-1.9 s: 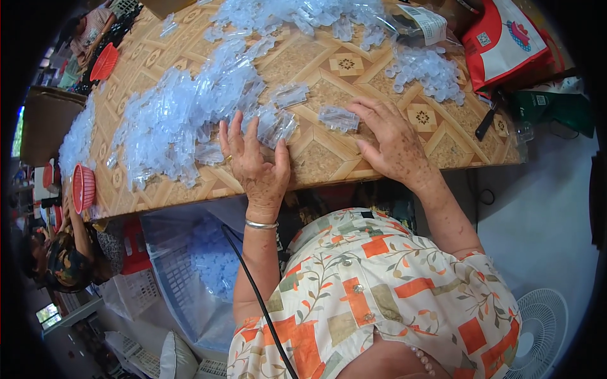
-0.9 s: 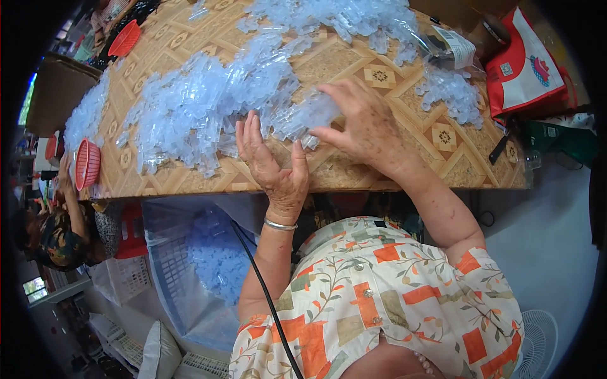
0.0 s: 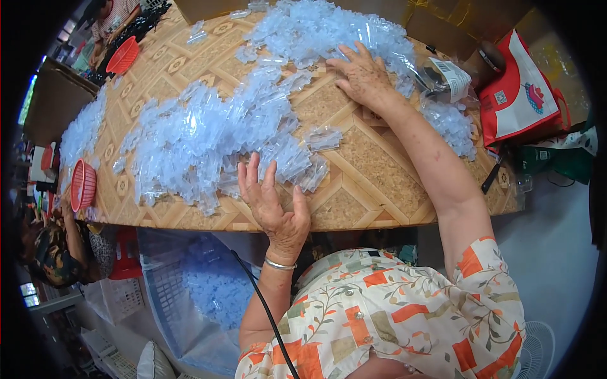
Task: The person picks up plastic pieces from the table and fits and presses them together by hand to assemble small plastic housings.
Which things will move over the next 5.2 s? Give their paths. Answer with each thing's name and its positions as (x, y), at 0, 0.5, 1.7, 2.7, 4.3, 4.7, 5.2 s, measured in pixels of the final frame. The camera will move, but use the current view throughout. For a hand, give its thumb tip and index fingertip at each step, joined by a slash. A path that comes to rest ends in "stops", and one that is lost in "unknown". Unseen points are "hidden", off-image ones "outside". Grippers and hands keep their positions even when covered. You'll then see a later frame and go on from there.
clear plastic housing half: hidden (366, 117) (386, 152) (371, 182) (362, 161) (365, 168) (365, 166)
clump of clear plastic pieces: (372, 63) (389, 97) (407, 134) stops
right hand: (341, 81)/(331, 61) (379, 135)/(369, 130) (391, 155)/(392, 151) (387, 190)/(383, 159) (381, 173)/(379, 165) (380, 177)/(382, 158) (371, 181)/(384, 160)

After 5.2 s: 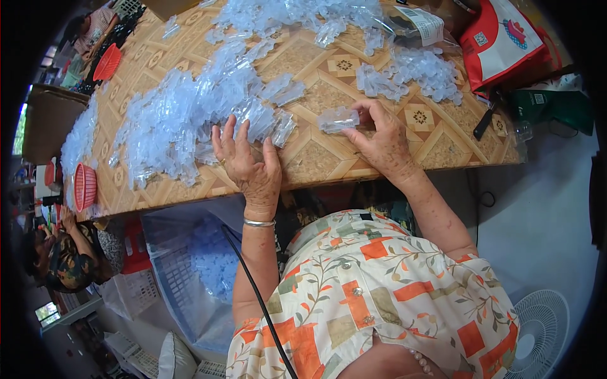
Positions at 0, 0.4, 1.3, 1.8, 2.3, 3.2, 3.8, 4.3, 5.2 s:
clear plastic housing half: (338, 119) (340, 135) (337, 135) (343, 151) (349, 154) (347, 150) (346, 151) (362, 153) (351, 149)
clear plastic housing half: (276, 87) (274, 83) (270, 72) (315, 128) (338, 151) (338, 151) (337, 152) (335, 155) (336, 147)
right hand: (345, 133)/(356, 110) (353, 152)/(348, 125) (341, 154)/(333, 111) (347, 167)/(337, 121) (345, 176)/(338, 127) (346, 177)/(347, 121) (341, 183)/(341, 120) (352, 192)/(354, 120) (342, 184)/(348, 120)

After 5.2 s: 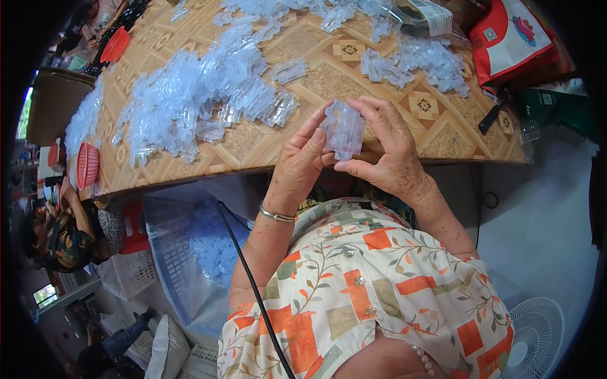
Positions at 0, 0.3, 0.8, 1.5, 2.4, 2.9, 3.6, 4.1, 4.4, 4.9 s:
clear plastic housing half: (352, 131) (382, 108) (385, 109) (352, 132) (367, 105) (370, 105) stops
clear plastic housing half: (337, 128) (338, 125) (340, 125) (341, 131) (328, 122) (321, 121) (335, 114) (331, 109) stops
left hand: (321, 129)/(329, 103) (320, 127)/(334, 103) (318, 127)/(336, 103) (329, 140)/(335, 110) (316, 129)/(327, 109) (326, 139)/(315, 106) (325, 132)/(321, 103) (309, 126)/(298, 95) (256, 109)/(243, 92) (255, 108)/(246, 102)
right hand: (341, 166)/(350, 101) (403, 113)/(372, 92) (416, 109)/(372, 95) (345, 165)/(356, 98) (387, 104)/(366, 94) (377, 116)/(370, 90) (381, 115)/(374, 93) stops

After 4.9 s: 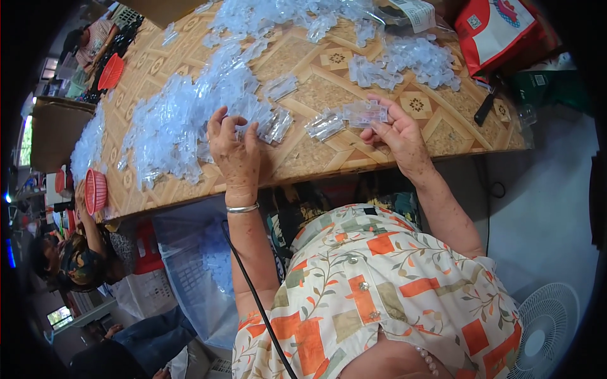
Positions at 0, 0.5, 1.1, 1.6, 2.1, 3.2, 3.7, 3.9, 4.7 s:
clear plastic housing half: (364, 114) (368, 115) (348, 117) (341, 137) (347, 152) (342, 148) (341, 151) (341, 152) (337, 155)
clear plastic housing half: (241, 131) (224, 136) (322, 127) (329, 131) (332, 140) (334, 148) (334, 150) stops
left hand: (251, 127)/(242, 122) (234, 121)/(229, 119) (328, 136)/(321, 113) (315, 141)/(317, 114) (337, 161)/(326, 110) (328, 156)/(329, 119) (324, 152)/(328, 119) (326, 152)/(330, 120) (324, 159)/(329, 127)
right hand: (372, 122)/(367, 97) (374, 122)/(368, 100) (358, 133)/(352, 105) (350, 161)/(334, 123) (351, 183)/(338, 121) (340, 178)/(339, 114) (342, 180)/(340, 119) (341, 179)/(339, 119) (337, 181)/(336, 123)

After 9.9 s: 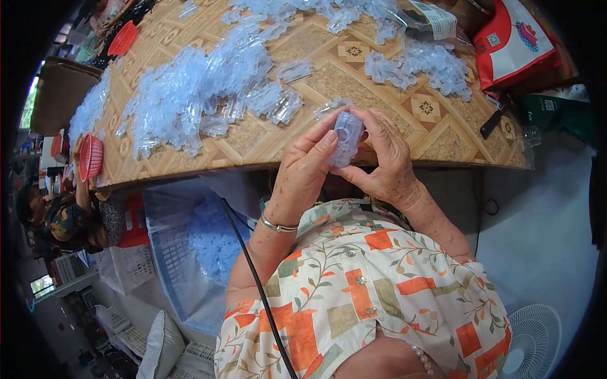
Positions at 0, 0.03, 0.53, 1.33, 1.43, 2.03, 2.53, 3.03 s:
clear plastic housing half: (343, 137) (343, 138) (343, 140) (344, 144) (344, 145) (345, 149) stops
left hand: (333, 134)/(346, 109) (333, 134)/(346, 109) (332, 131)/(346, 113) (335, 137)/(347, 116) (334, 139)/(348, 115) (334, 144)/(352, 118) stops
right hand: (338, 167)/(354, 110) (338, 168)/(354, 110) (343, 170)/(351, 108) (338, 178)/(351, 113) (338, 180)/(352, 115) (338, 183)/(356, 119) (339, 179)/(357, 120) (342, 179)/(359, 121)

